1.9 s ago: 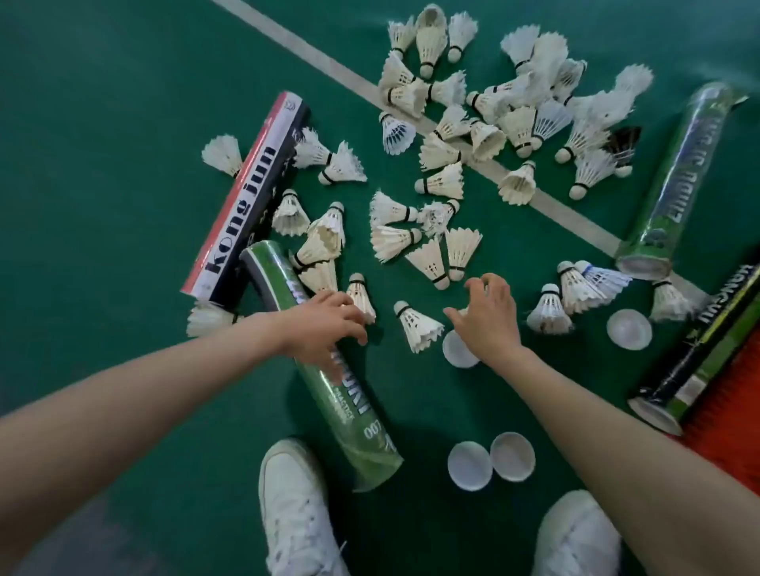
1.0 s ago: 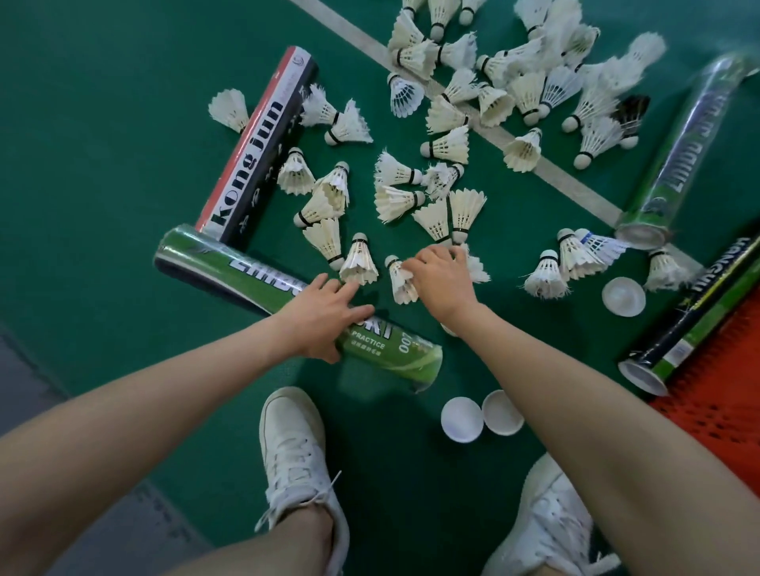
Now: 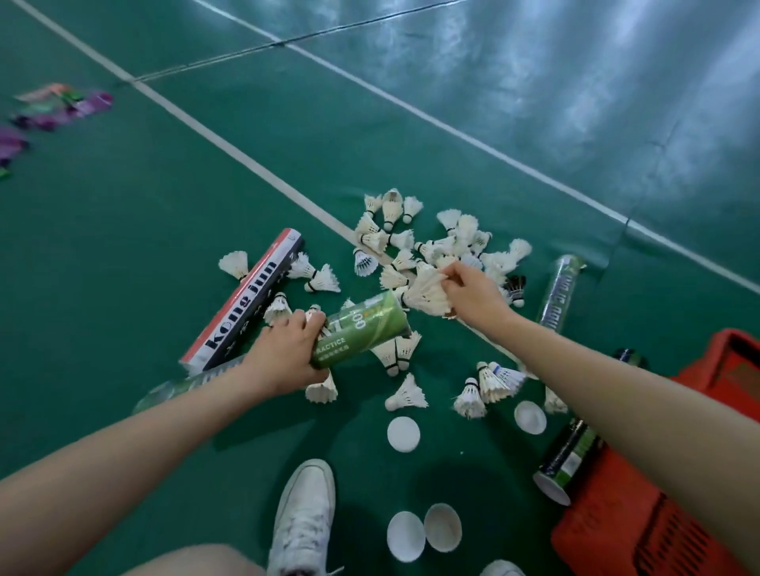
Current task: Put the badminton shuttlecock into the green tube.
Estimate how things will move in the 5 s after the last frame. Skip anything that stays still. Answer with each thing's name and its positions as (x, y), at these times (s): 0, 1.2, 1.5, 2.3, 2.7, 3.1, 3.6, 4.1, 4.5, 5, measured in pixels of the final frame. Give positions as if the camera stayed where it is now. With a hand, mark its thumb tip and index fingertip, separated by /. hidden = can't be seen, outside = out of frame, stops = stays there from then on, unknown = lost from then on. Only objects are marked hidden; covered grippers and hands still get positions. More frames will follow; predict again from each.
green shuttlecock tube: (283, 355) (334, 349) (333, 345) (262, 407) (261, 411) (260, 410) (275, 405) (257, 429) (257, 427) (266, 417)
white feather shuttlecock: (426, 292) (400, 330) (400, 330) (400, 330) (397, 335) (401, 336) (374, 350) hidden hidden hidden
white feather shuttlecock: (386, 355) (386, 355) (386, 355) (386, 355) (386, 355) (386, 355) (386, 355) (379, 349) (384, 341) (363, 339)
left hand: (330, 369)/(322, 313) (317, 323)/(277, 360) (381, 352)/(364, 322) (337, 386)/(321, 340) (332, 388)/(320, 345) (324, 397)/(311, 353) (333, 402)/(324, 353) (324, 409)/(309, 362) (324, 407)/(307, 362) (333, 396)/(313, 353)
right hand: (445, 277)/(437, 278) (404, 341)/(413, 345) (407, 330)/(411, 341) (390, 351)/(394, 333) (391, 347)/(411, 339) (393, 341)/(403, 334) (362, 331)/(359, 316) (388, 364)/(376, 336) (384, 337)/(388, 341) (372, 327)/(358, 315)

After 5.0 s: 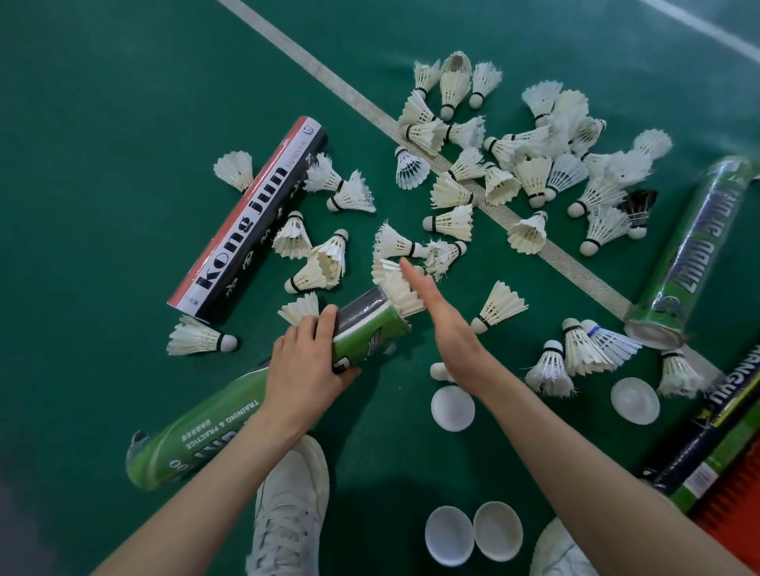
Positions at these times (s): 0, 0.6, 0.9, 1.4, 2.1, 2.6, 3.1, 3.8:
green shuttlecock tube: (268, 391) (248, 382) (257, 386) (268, 394) (309, 389) (287, 408) (283, 400) (214, 434)
white feather shuttlecock: (499, 306) (499, 306) (499, 306) (499, 306) (495, 305) (475, 297) (418, 290) hidden
white feather shuttlecock: (386, 272) (382, 277) (402, 271) (391, 279) hidden hidden hidden hidden
left hand: (360, 364)/(333, 304) (338, 334)/(296, 284) (350, 343)/(313, 291) (361, 356)/(325, 296) (413, 365)/(380, 298) (402, 382)/(368, 315) (385, 371)/(345, 305) (322, 376)/(277, 322)
right hand: (418, 277)/(397, 255) (404, 294)/(374, 276) (403, 267)/(404, 275) (404, 281)/(395, 289) (493, 305)/(516, 275) (490, 283)/(490, 289) (431, 279)/(430, 287) (362, 312)/(360, 292)

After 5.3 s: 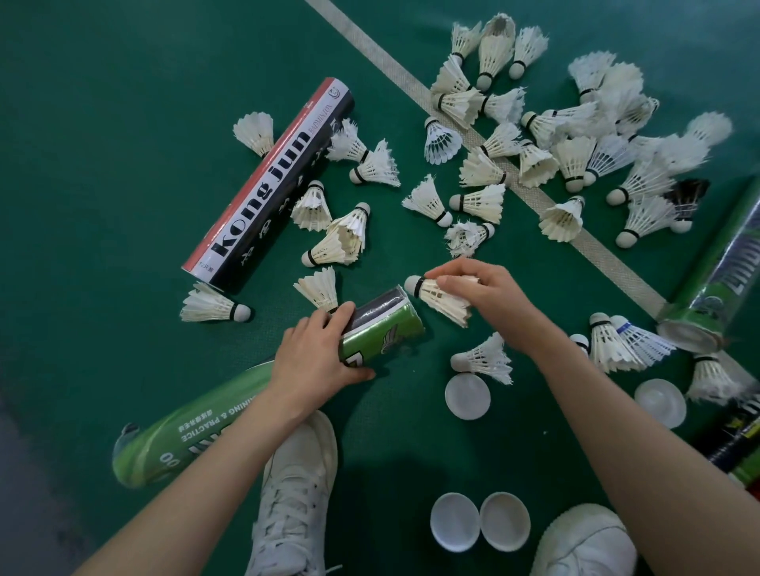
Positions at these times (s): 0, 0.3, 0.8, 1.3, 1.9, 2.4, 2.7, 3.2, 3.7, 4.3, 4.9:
green shuttlecock tube: (270, 387) (279, 378) (259, 369) (175, 385) (211, 382) (274, 358) (270, 344) (266, 305) (286, 321) (320, 332) (329, 311)
white feather shuttlecock: (426, 201) (426, 201) (426, 201) (426, 201) (426, 201) (426, 201) (426, 201) (426, 201) (427, 216) (455, 219) hidden
white feather shuttlecock: (441, 298) (442, 310) (410, 308) hidden hidden hidden hidden hidden hidden hidden hidden
white feather shuttlecock: (318, 289) (318, 289) (318, 289) (318, 289) (393, 259) (412, 251) hidden hidden hidden hidden hidden
left hand: (378, 368)/(352, 299) (380, 371)/(358, 298) (362, 371)/(347, 295) (286, 326)/(241, 273) (318, 331)/(282, 277) (377, 325)/(344, 260) (385, 313)/(351, 245) (382, 267)/(350, 210) (392, 280)/(355, 228) (420, 303)/(383, 236) (436, 275)/(396, 218)
right hand: (434, 283)/(425, 282) (428, 285)/(419, 294) (400, 240)/(371, 251) (333, 288)/(321, 254) (410, 235)/(410, 246) (416, 232)/(406, 228) (409, 216)/(388, 210) (432, 221)/(406, 176) (446, 225)/(426, 202) (470, 199)/(445, 185) (489, 199)/(488, 184)

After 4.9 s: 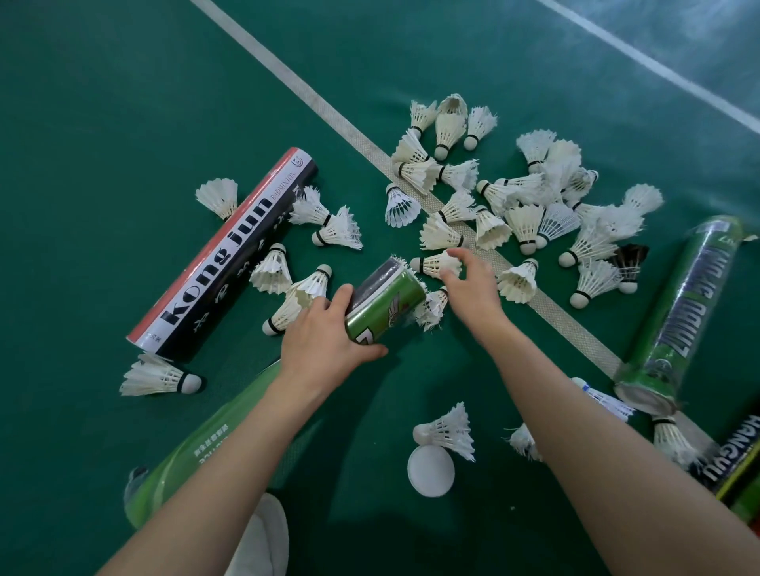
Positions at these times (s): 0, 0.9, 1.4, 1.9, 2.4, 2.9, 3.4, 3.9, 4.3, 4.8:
green shuttlecock tube: (279, 386) (273, 418) (256, 437) (179, 455) (166, 449) (188, 456) (237, 452) (203, 466) (147, 470) (143, 468)
white feather shuttlecock: (437, 265) (424, 298) (395, 311) hidden hidden hidden hidden hidden hidden hidden
white feather shuttlecock: (287, 314) (287, 314) (287, 314) (297, 309) (306, 304) (379, 308) (375, 323) hidden hidden hidden
white feather shuttlecock: (313, 285) (313, 285) (313, 285) (313, 285) (313, 285) (313, 285) (313, 285) (313, 285) (292, 308) (310, 315)
left hand: (390, 345)/(351, 287) (381, 389)/(343, 317) (370, 400)/(332, 327) (296, 377)/(248, 324) (281, 378)/(234, 324) (308, 395)/(270, 334) (350, 408)/(315, 338) (324, 403)/(284, 340) (264, 388)/(215, 341) (259, 388)/(213, 342)
right hand: (443, 266)/(443, 251) (427, 297)/(428, 273) (407, 302)/(382, 276) (336, 302)/(320, 279) (348, 307)/(300, 279) (364, 314)/(372, 266) (377, 310)/(372, 289) (333, 304)/(310, 301) (286, 307)/(310, 297) (290, 322)/(322, 310)

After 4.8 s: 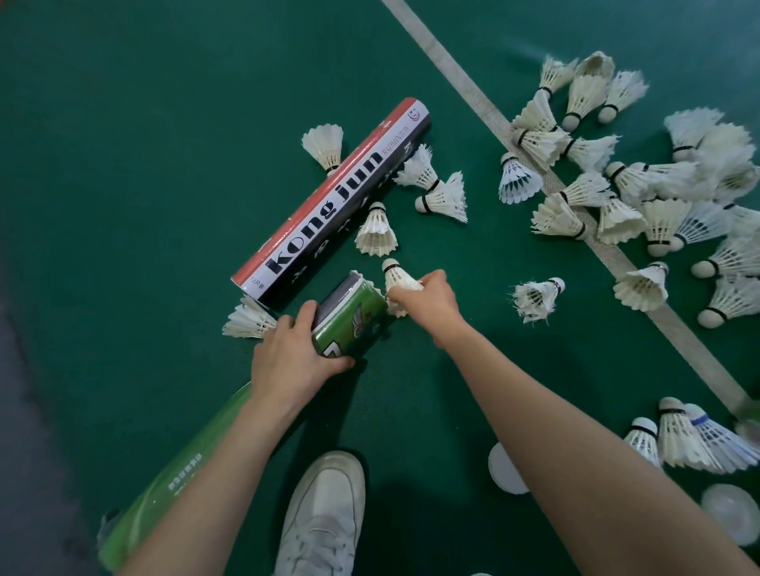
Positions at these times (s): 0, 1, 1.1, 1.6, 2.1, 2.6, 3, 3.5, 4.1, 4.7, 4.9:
green shuttlecock tube: (246, 411) (369, 425) (393, 437) (370, 411) (346, 410) (347, 410) (370, 411) (394, 407) (424, 417) (404, 416) (391, 408)
white feather shuttlecock: (533, 435) (533, 435) (533, 435) (534, 438) (546, 431) (572, 392) (564, 397) hidden hidden hidden hidden
white feather shuttlecock: (683, 433) (683, 433) (683, 433) (683, 433) (683, 433) (683, 433) (683, 433) (683, 433) (676, 427) (671, 378) (607, 386)
left hand: (356, 354)/(313, 298) (500, 438)/(487, 349) (526, 455)/(511, 364) (482, 434)/(483, 353) (454, 427)/(455, 350) (454, 427)/(455, 349) (476, 442)/(478, 359) (516, 447)/(514, 356) (543, 458)/(547, 374) (520, 441)/(515, 354) (503, 423)/(494, 339)
right hand: (388, 291)/(417, 283) (582, 348)/(537, 321) (611, 357)/(556, 337) (554, 469)/(547, 398) (569, 398)/(566, 366) (567, 389)/(570, 383) (585, 355)/(556, 329) (610, 345)/(565, 317) (676, 434)/(706, 425) (660, 371)/(659, 358) (598, 381)/(590, 358)

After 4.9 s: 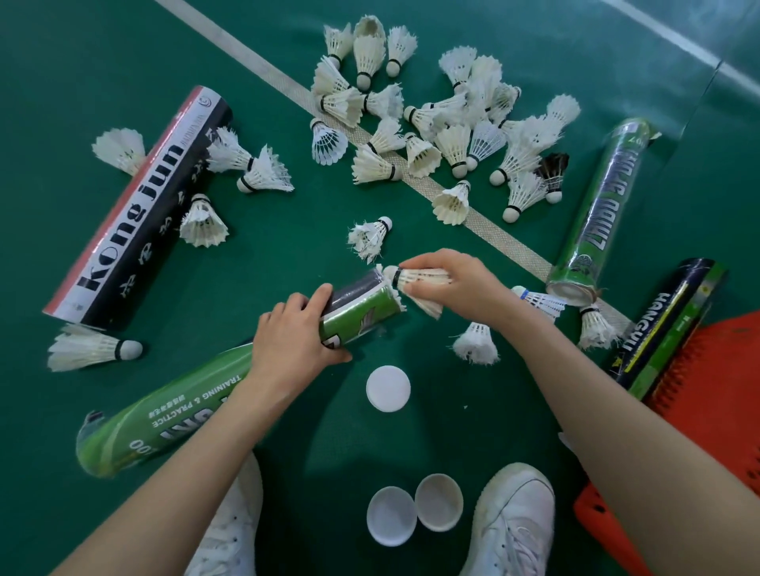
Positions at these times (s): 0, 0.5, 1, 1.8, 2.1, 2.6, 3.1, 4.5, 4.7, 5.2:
green shuttlecock tube: (242, 373) (233, 376) (231, 383) (247, 388) (240, 384) (235, 371) (252, 350) (271, 349) (274, 349) (272, 343)
white feather shuttlecock: (419, 286) (396, 298) hidden hidden hidden hidden hidden hidden hidden hidden
white feather shuttlecock: (476, 342) (476, 342) (476, 342) (450, 292) (427, 293) (367, 257) hidden hidden hidden hidden
left hand: (353, 350)/(326, 281) (347, 363)/(322, 287) (347, 359)/(321, 287) (362, 364)/(338, 295) (356, 361)/(331, 290) (355, 345)/(326, 274) (362, 317)/(326, 252) (375, 332)/(348, 256) (332, 335)/(315, 278) (293, 361)/(264, 305)
right hand: (403, 282)/(397, 267) (401, 223)/(361, 230) (370, 243)/(352, 258) (430, 283)/(439, 282) (408, 280)/(405, 284) (391, 241)/(373, 233) (380, 234)/(393, 231) (378, 264)/(400, 238) (391, 264)/(407, 251) (368, 286)/(370, 253)

